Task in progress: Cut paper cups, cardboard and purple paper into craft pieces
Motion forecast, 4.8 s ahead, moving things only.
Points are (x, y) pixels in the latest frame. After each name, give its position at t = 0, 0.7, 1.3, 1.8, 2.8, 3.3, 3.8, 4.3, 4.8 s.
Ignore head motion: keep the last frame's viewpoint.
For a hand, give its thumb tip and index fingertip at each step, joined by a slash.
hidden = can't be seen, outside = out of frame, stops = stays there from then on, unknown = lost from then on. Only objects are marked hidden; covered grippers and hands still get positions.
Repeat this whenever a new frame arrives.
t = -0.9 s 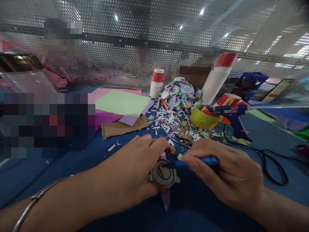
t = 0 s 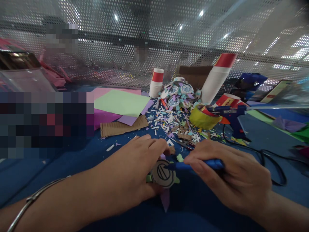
blue marker pen: (196, 166) (200, 172) (191, 169) (193, 175) (194, 177) (200, 171) (194, 166) (195, 168) (196, 169)
right hand: (193, 160)/(189, 167) (195, 162)/(191, 173) (187, 163)/(184, 170) (189, 168)/(183, 175) (189, 171)/(184, 179) (196, 161)/(192, 168) (193, 156)/(187, 165) (192, 159)/(188, 168) (191, 163)/(186, 168)

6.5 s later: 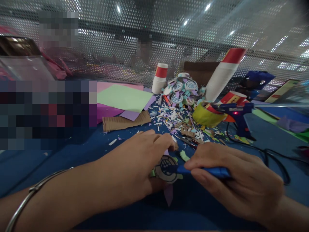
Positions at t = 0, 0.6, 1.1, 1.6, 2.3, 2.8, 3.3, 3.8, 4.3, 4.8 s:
blue marker pen: (199, 171) (201, 168) (201, 167) (205, 164) (208, 161) (204, 157) (205, 159) (198, 158) (193, 162) (193, 165)
left hand: (171, 182)/(174, 155) (172, 182)/(176, 153) (168, 182)/(175, 154) (164, 182)/(175, 154) (168, 183)/(178, 153) (165, 182)/(176, 153) (167, 184)/(177, 153) (164, 180)/(175, 154) (168, 181)/(176, 154) (172, 182)/(176, 155)
right hand: (193, 166)/(189, 173) (195, 162)/(194, 171) (194, 159)/(195, 169) (199, 151)/(200, 163) (202, 152)/(202, 160) (197, 150)/(196, 155) (199, 152)/(199, 158) (192, 154)/(189, 158) (188, 161)/(185, 162) (188, 165)/(185, 165)

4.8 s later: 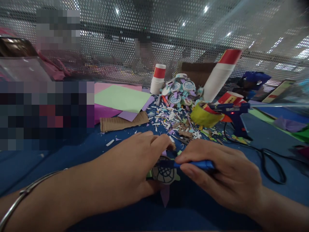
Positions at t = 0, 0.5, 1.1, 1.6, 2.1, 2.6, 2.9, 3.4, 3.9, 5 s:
blue marker pen: (188, 165) (187, 162) (189, 170) (190, 173) (187, 170) (198, 174) (198, 176) (201, 173) (204, 173) (204, 167)
right hand: (183, 165)/(180, 165) (183, 162)/(180, 163) (185, 168)/(181, 169) (183, 174)/(180, 177) (181, 169)/(177, 171) (188, 169)/(187, 176) (189, 171)/(187, 178) (192, 167)/(191, 176) (194, 165)/(193, 177) (194, 157)/(196, 166)

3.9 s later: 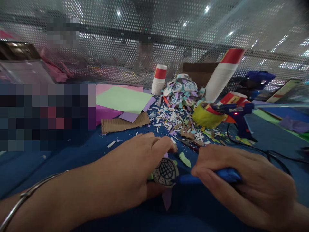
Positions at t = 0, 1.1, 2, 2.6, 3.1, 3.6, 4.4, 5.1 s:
paper turtle with round patterned shell: (167, 172) (166, 172) (159, 142) (166, 142) (169, 140) (169, 142) (170, 141) (169, 91)
blue marker pen: (208, 177) (208, 171) (202, 126) (201, 144) hidden hidden (189, 133) (194, 132)
left hand: (167, 187)/(175, 156) (171, 188)/(175, 156) (155, 150)/(166, 130) (158, 148)/(178, 128) (162, 149)/(166, 106) (167, 136)/(162, 119) (166, 135)/(157, 123) (171, 78)/(170, 81)
right hand: (196, 168)/(197, 180) (197, 159)/(200, 169) (203, 126)/(202, 124) (182, 141)/(180, 141) (179, 140)/(183, 145) (179, 136)/(180, 141) (190, 125)/(188, 135) (193, 133)/(191, 140)

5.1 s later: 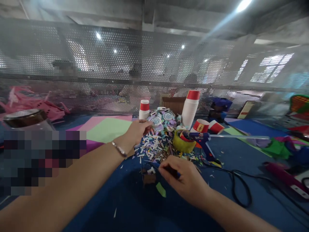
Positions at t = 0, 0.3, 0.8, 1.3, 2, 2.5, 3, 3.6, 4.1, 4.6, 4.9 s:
paper turtle with round patterned shell: (151, 126) (160, 106) hidden hidden hidden hidden hidden hidden hidden hidden hidden
left hand: (151, 117)/(151, 118) (160, 96)/(159, 98) (143, 121)/(145, 121) (156, 187)/(152, 178) (131, 151)/(132, 148) (131, 145)/(128, 140) (126, 142)/(124, 137) (124, 141)/(122, 140) (123, 140)/(122, 135) (132, 144)/(133, 142) (130, 143)/(133, 141)
right hand: (162, 169)/(162, 175) (163, 171)/(162, 175) (163, 166)/(165, 174) (166, 167)/(167, 172) (168, 168)/(169, 171) (167, 167)/(171, 172) (168, 172)/(173, 175) (170, 166)/(174, 169) (169, 166)/(173, 169) (165, 155)/(169, 161) (150, 123)/(152, 125)

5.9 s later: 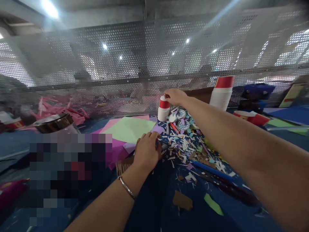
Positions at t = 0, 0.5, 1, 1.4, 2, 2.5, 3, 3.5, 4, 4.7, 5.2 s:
red and white paper cup: (164, 104) (164, 105) (165, 97) (174, 88) (175, 121) (167, 133) (166, 133) (168, 135) (167, 138) (177, 135) (176, 134)
red and white paper cup with yellow label: hidden hidden (163, 105) (168, 98) (167, 120) stops
dark-handled scissors: (227, 187) (227, 187) (227, 187) (227, 187) (227, 187) (227, 187) (222, 168) (218, 170) (215, 168) (214, 149) (199, 148)
left hand: (158, 144)/(161, 138) (159, 143)/(161, 139) (157, 143)/(160, 138) (155, 141)/(158, 135) (166, 139)/(158, 125) (175, 138)/(166, 129) (175, 136)/(169, 132) (174, 136)/(173, 135) (178, 139)/(170, 131) (188, 138)/(175, 132) (184, 134)/(173, 128)
right hand: (164, 100)/(164, 96) (163, 100)/(164, 96) (166, 94)/(169, 93) (177, 85)/(182, 84) (177, 116)/(184, 114) (201, 159)/(207, 159) (227, 178)/(227, 178) (228, 179)/(226, 177) (234, 183)/(235, 181) (218, 155)/(227, 160) (206, 158)/(207, 155)

